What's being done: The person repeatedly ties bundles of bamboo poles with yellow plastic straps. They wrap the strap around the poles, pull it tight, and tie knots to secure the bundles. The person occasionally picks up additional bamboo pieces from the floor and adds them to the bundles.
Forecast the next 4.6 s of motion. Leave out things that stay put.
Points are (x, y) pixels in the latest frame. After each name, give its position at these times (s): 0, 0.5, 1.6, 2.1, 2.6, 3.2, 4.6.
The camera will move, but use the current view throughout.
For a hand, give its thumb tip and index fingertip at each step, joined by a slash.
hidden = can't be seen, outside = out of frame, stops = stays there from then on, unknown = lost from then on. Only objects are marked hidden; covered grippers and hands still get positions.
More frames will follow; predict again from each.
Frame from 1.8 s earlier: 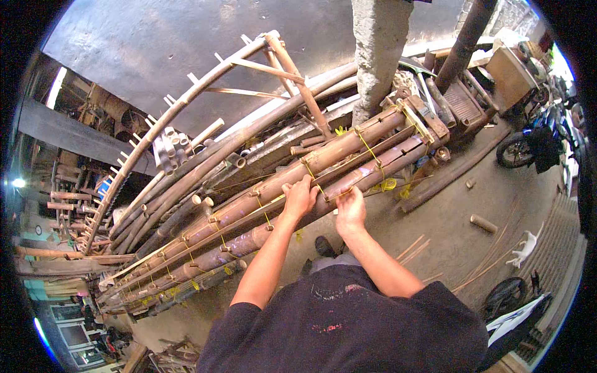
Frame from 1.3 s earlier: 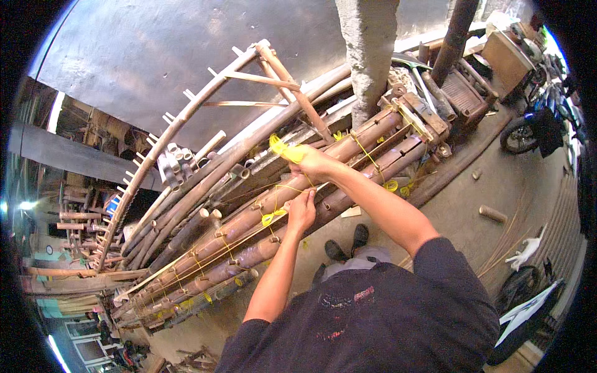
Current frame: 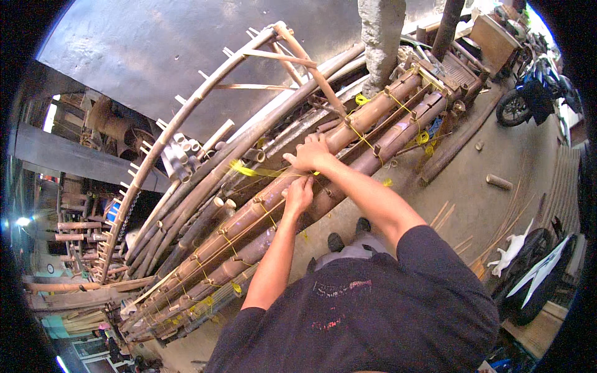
yellow plastic strap: (280, 173) (315, 179) stops
yellow plastic strap: (268, 214) hidden (236, 224) (269, 222) (263, 217) stops
yellow plastic strap: (229, 244) (229, 244) (229, 244) (232, 249) (234, 254) (208, 250) (221, 250)
yellow plastic strap: (203, 269) (203, 269) (203, 269) (203, 269) (203, 269) (203, 269) (173, 260)
left hand: (310, 179)/(309, 179) (288, 142)/(294, 146) (264, 212)/(265, 213) (246, 175)/(245, 176) (234, 245)/(232, 235) (229, 236)/(232, 234) (203, 260)/(205, 254)
right hand: (283, 158)/(295, 152) (320, 225)/(332, 229) (255, 238)/(270, 241) (273, 257)/(280, 255) (265, 251)/(258, 255) (213, 266)/(225, 268) (177, 275)/(190, 277)

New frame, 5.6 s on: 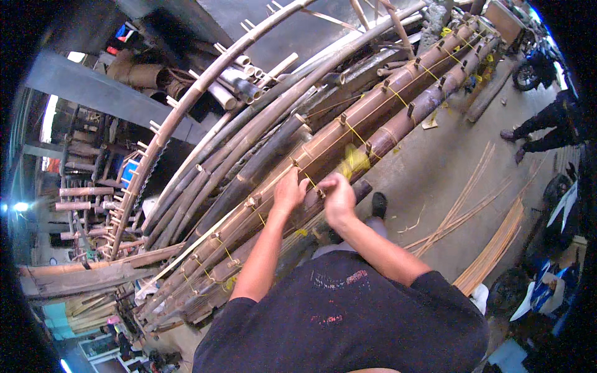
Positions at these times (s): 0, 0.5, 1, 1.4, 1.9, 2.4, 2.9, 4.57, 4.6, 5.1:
yellow plastic strap: (312, 182) (286, 193) (304, 179) (352, 135) (352, 135) (352, 135) (352, 135) hidden hidden hidden
yellow plastic strap: (259, 216) (259, 216) (261, 221) (263, 225) (233, 205) (260, 220) (269, 215) stops
yellow plastic strap: hidden hidden hidden (221, 251) (221, 251) (225, 252) (229, 253) (232, 247) stops
yellow plastic strap: hidden hidden hidden hidden hidden hidden (204, 260) (211, 270) (210, 270) (188, 267)
left hand: (304, 178)/(298, 172) (298, 173)/(297, 173) (278, 138)/(278, 139) (261, 214)/(256, 208) (260, 209)/(262, 207) (235, 175)/(239, 175) (229, 239)/(228, 234) (204, 262)/(204, 259) (209, 266)/(208, 261) (210, 259)/(213, 256)
right hand: (327, 179)/(321, 183) (293, 196)/(304, 203) (315, 230)/(320, 224) (291, 226)/(285, 229) (226, 198)/(236, 196) (273, 264)/(285, 262) (256, 260)/(252, 262) (221, 288)/(221, 286) (222, 280)/(220, 279) (181, 254)/(191, 257)

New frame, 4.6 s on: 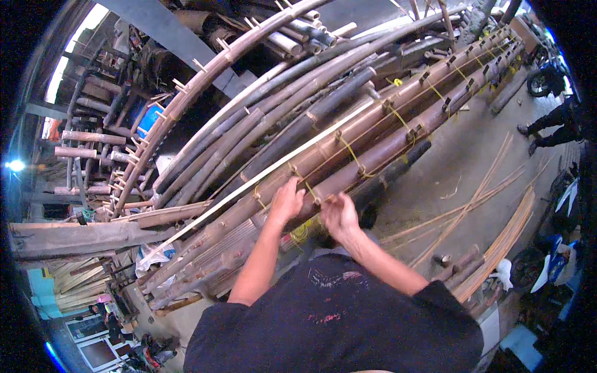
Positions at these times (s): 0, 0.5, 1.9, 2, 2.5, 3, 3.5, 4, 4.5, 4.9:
long thin bamboo strip: hidden hidden hidden hidden hidden hidden hidden (483, 205) (472, 208) (488, 196)
yellow plastic strap: (308, 186) (272, 184) (303, 176) (303, 176) (303, 176) hidden hidden hidden hidden hidden
yellow plastic strap: (261, 202) hidden (239, 188) (258, 198) (267, 206) hidden hidden hidden hidden hidden
left hand: (299, 186)/(294, 181) (297, 179)/(297, 178) (271, 203)/(272, 201) (269, 204)/(270, 201) (247, 158)/(250, 158) (268, 134)/(262, 131) (435, 106)/(433, 99) (466, 177)/(463, 175) (452, 176)/(444, 174) (456, 179)/(448, 176)
right hand: (326, 199)/(320, 199) (277, 155)/(284, 166) (241, 187)/(258, 181) (236, 186)/(251, 193) (275, 252)/(280, 249) (363, 211)/(359, 217) (447, 197)/(444, 196) (448, 223)/(444, 227) (448, 220)/(450, 224) (453, 217)/(453, 218)

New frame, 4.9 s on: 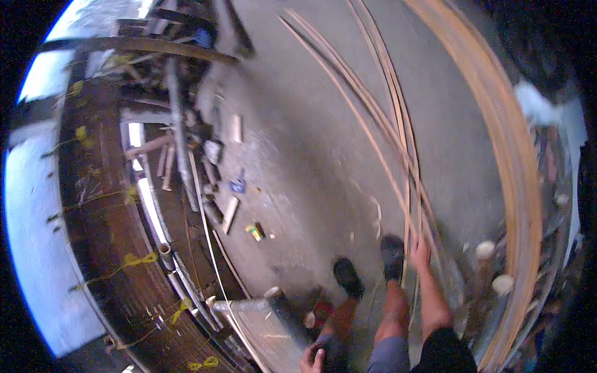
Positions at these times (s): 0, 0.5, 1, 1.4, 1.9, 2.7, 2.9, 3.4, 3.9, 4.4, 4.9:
long thin bamboo strip: (406, 159) (116, 80) (50, 315) hidden hidden (141, 308) (211, 199) (211, 199) (211, 199) (92, 162) (87, 202)
yellow plastic strap: hidden hidden hidden hidden hidden hidden hidden (101, 167) (101, 167) (105, 112) (77, 127)
left hand: (321, 351)/(319, 342) (321, 354)/(324, 346) outside outside outside outside outside outside (47, 246)/(50, 246) (58, 173)/(61, 174) (65, 131)/(68, 133)
right hand: (416, 239)/(420, 233) (417, 340)/(422, 327) outside unknown

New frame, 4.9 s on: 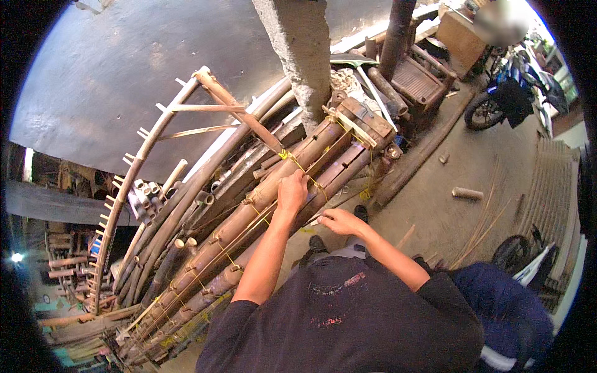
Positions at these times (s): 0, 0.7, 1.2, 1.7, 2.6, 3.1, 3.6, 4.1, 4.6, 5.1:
long thin bamboo strip: (252, 228) (253, 223) (215, 262) stops
yellow plastic strap: (259, 213) (259, 213) (259, 213) (259, 213) (259, 213) (259, 213) (259, 213) (259, 213) (271, 229) (225, 203)
yellow plastic strap: (310, 179) (281, 176) (311, 179) (313, 182) (305, 170) stops
yellow plastic strap: (347, 132) (347, 132) (347, 132) (347, 132) (352, 139) (305, 132) (367, 150) (359, 141) (346, 134) (346, 134)
left hand: (305, 178)/(303, 178) (306, 178)/(304, 183) (284, 136)/(288, 138) (237, 196)/(235, 195) (342, 146)/(336, 141) (345, 142)/(342, 144) (342, 146)/(342, 146) (321, 110)/(319, 110) (250, 208)/(243, 200) (268, 222)/(265, 217)
right hand: (321, 221)/(325, 220) (272, 149)/(278, 153) (321, 226)/(331, 227) (320, 226)/(329, 226) (376, 165)/(370, 162) (309, 124)/(314, 118) (374, 181)/(380, 181) (379, 179)/(382, 177) (319, 232)/(319, 231) (237, 223)/(234, 225)

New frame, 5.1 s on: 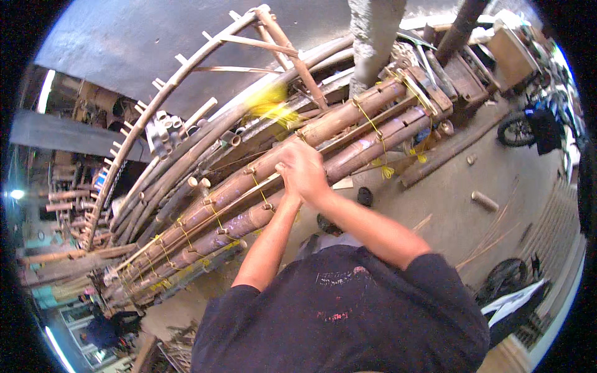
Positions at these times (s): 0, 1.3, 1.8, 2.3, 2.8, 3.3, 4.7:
yellow plastic strap: (280, 126) (316, 155) (316, 155) (316, 155) (316, 155) hidden hidden
yellow plastic strap: (259, 188) (259, 195) (260, 185) (259, 206) (259, 191) (258, 196) hidden
left hand: (314, 162)/(310, 157) (264, 188)/(261, 181) (282, 175)/(286, 173) (265, 138)/(270, 141) (254, 132)/(256, 131) (251, 147)/(249, 145) (234, 202)/(223, 185)
right hand: (293, 147)/(285, 151) (295, 204)/(287, 208) (250, 148)/(261, 148) (284, 220)/(296, 221) (278, 227)/(287, 222) (275, 229)/(283, 224) (231, 227)/(235, 223)

